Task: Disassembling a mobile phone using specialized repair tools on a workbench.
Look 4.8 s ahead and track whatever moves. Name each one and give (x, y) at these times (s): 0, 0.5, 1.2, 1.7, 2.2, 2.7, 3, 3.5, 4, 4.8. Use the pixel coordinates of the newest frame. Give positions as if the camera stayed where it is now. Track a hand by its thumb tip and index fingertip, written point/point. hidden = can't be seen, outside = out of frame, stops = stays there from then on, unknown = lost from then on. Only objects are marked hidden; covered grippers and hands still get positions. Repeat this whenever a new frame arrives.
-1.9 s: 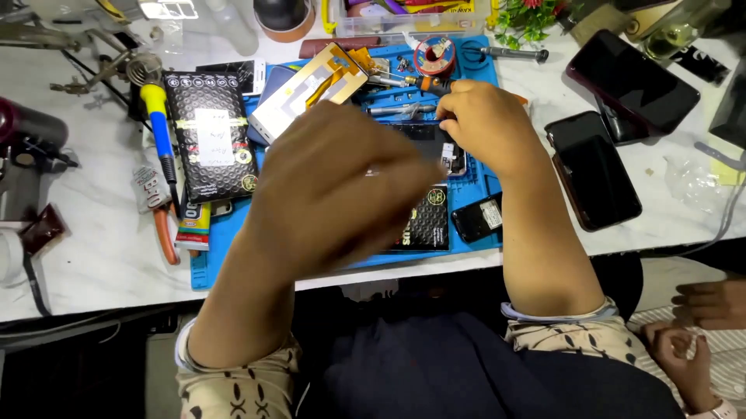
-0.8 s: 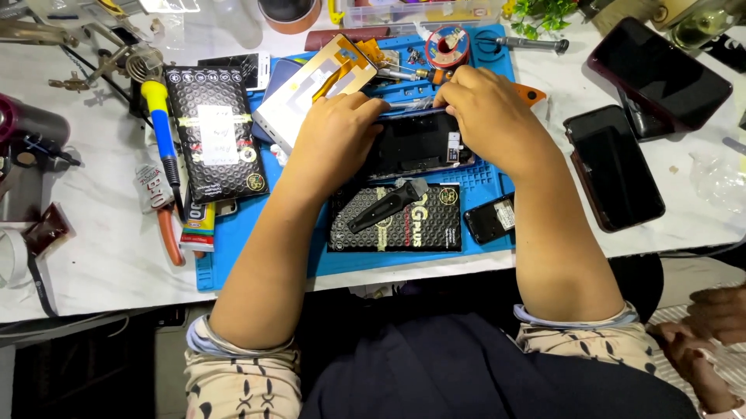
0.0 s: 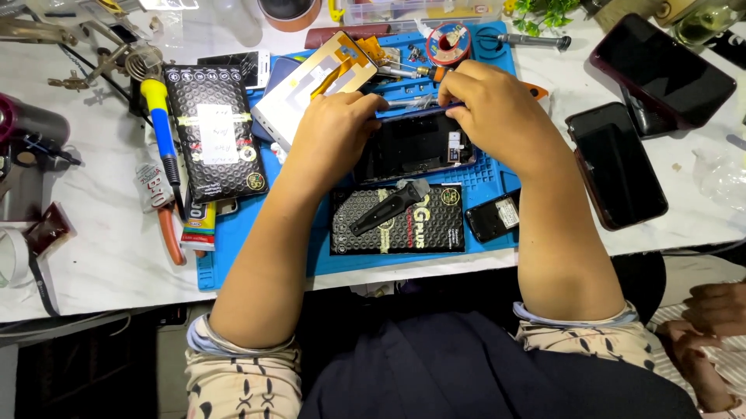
black pry tool: (388, 207) (388, 207) (388, 207) (380, 216) (438, 86) (432, 89) (430, 91) (448, 67) (451, 70) (436, 83)
left hand: (371, 123)/(383, 107) (379, 121)/(383, 102) (374, 101)/(380, 91) (370, 102)/(376, 93) (370, 106)/(379, 96) (368, 104)/(379, 95) (367, 102)/(382, 97) (367, 105)/(384, 102) (394, 120)/(399, 105) (399, 141)/(395, 132)
right hand: (452, 111)/(452, 109) (433, 127)/(424, 114) (427, 136)/(416, 110) (408, 216)/(404, 202) (446, 105)/(440, 89) (438, 97)/(435, 93) (434, 96)/(425, 94) (450, 79)/(442, 62) (453, 80)/(441, 56) (439, 93)/(449, 100)

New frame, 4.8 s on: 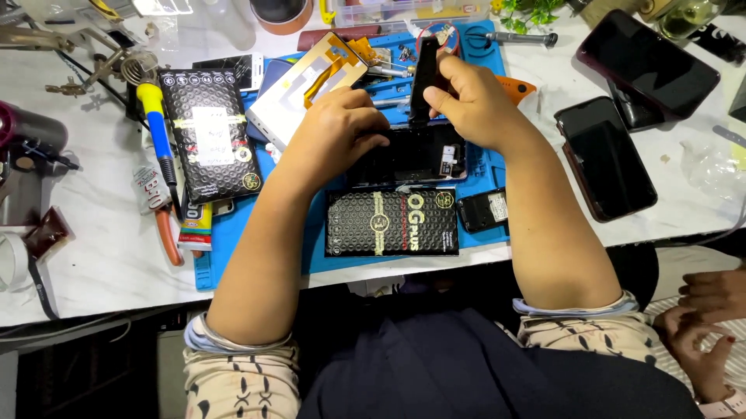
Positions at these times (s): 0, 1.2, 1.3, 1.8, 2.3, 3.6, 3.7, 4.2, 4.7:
black smartphone with exposed back: (408, 152) (391, 116) (392, 115) (386, 115) (384, 116) (381, 116) (381, 115) (382, 117) (384, 92)
black pry tool: (424, 81) (452, 69) (448, 73) (417, 99) (410, 106) (410, 107) (411, 107) (408, 114) (415, 93)
left hand: (390, 139)/(386, 130) (361, 108)/(356, 105) (362, 108)/(357, 103) (360, 106)/(353, 104) (359, 106)/(352, 104) (360, 104)/(351, 101) (360, 105)/(351, 102) (361, 104)/(351, 101) (348, 87)/(339, 85)
right hand: (428, 92)/(438, 97) (454, 79)/(449, 74) (451, 80)/(444, 77) (421, 106)/(417, 93) (415, 116)/(418, 106) (413, 118)/(407, 109) (412, 117)/(406, 108) (414, 125)/(403, 113) (415, 104)/(408, 86)

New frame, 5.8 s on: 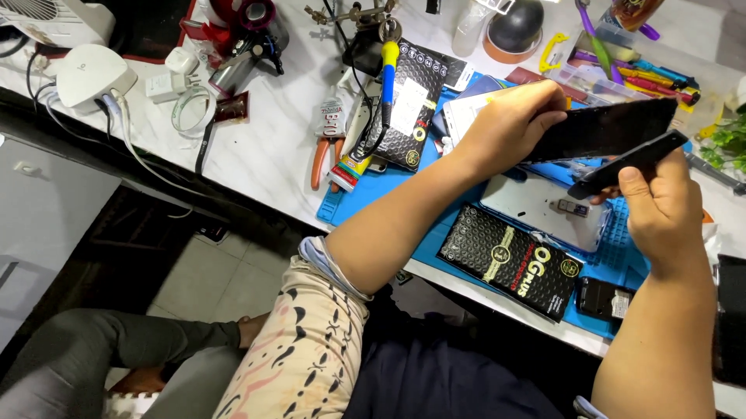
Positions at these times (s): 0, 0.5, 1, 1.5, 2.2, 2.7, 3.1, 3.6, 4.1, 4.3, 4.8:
black smartphone with exposed back: (597, 130) (589, 79) (585, 83) (589, 88) (616, 107) (634, 124) (624, 120) (626, 118) (613, 115) (603, 110) (620, 119)
black pry tool: (627, 164) (664, 156) (611, 157) (630, 154) (650, 167) (641, 162) (652, 163) (648, 163) (666, 158) (715, 160) (680, 161)
left hand: (562, 116)/(553, 114) (538, 80)/(541, 78) (556, 96)/(562, 64) (573, 118)/(569, 73) (567, 145)/(591, 82) (566, 161)/(604, 123) (567, 159)/(600, 121) (568, 156)/(600, 115) (561, 151)/(593, 113) (554, 142)/(580, 107) (562, 149)/(584, 129)
right hand: (625, 166)/(631, 149) (674, 155)/(669, 149) (621, 161)/(624, 165) (637, 154)/(645, 152) (613, 163)/(628, 160) (613, 157)/(628, 162) (627, 152)/(637, 157) (630, 153)/(642, 161) (647, 148)/(655, 159) (691, 146)/(699, 159) (689, 150)/(687, 148)

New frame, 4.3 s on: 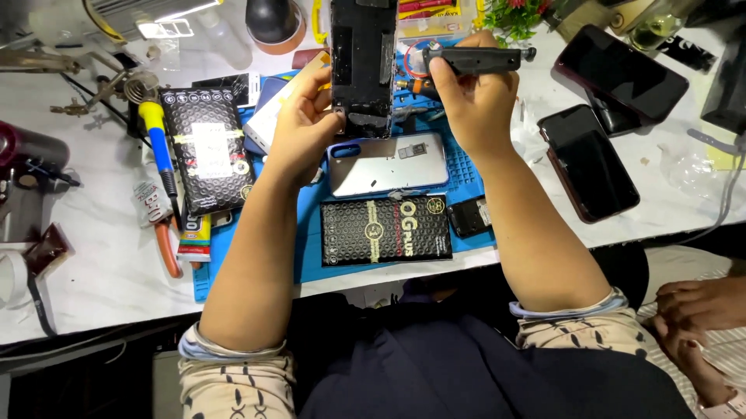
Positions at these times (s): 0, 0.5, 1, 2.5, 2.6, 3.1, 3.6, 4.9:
black smartphone with exposed back: (364, 64) (378, 67) (372, 65) (265, 78) (264, 78) (319, 105) (306, 99) (279, 93)
black pry tool: (469, 59) (444, 76) (460, 79) (438, 99) (437, 100) (441, 119) (448, 138) hidden
orange and black rotary tool: (431, 90) (431, 90) (431, 90) (431, 90) (431, 90) (431, 90) (455, 93) (389, 93)
left hand: (346, 114)/(345, 71) (353, 118)/(358, 91) (357, 116)/(351, 92) (308, 95)/(299, 122) (305, 93)/(299, 119) (302, 84)/(315, 52) (254, 68)/(317, 46) (203, 83)/(285, 38)
right hand: (435, 63)/(451, 69) (431, 70)/(435, 66) (455, 50)/(455, 66) (428, 98)/(455, 114) (432, 105)/(457, 121) (426, 123)/(450, 114) (461, 107)/(458, 78) (388, 151)/(385, 63)

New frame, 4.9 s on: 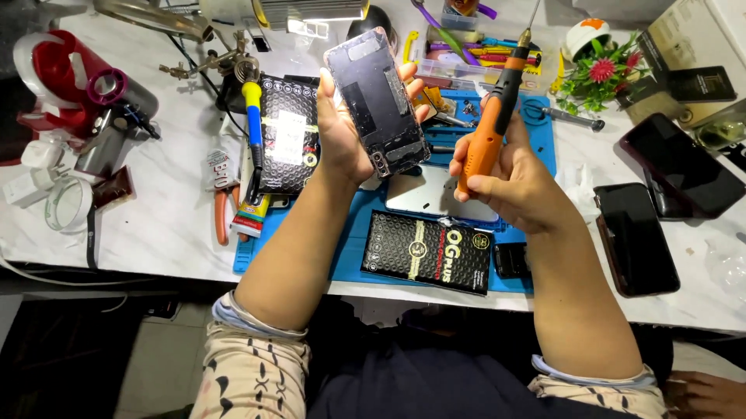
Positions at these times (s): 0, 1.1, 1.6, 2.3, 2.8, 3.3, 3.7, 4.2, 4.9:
black smartphone with exposed back: (377, 102) (382, 106) (367, 101) (332, 90) (319, 85) (318, 87) stops
orange and black rotary tool: (491, 126) (518, 113) (505, 126) (457, 165) (452, 161) stops
left hand: (320, 77)/(395, 57) (326, 76)/(409, 58) (302, 81)/(394, 54) (258, 94)/(342, 33) (247, 92)/(303, 24) (246, 91)/(306, 27) (247, 93)/(308, 33) (247, 93)/(310, 38) (245, 91)/(305, 31)
right hand: (467, 176)/(485, 99) (514, 165)/(504, 109) (481, 196)/(491, 111) (444, 174)/(464, 180) (444, 165)/(466, 176) (439, 167)/(470, 182) stops

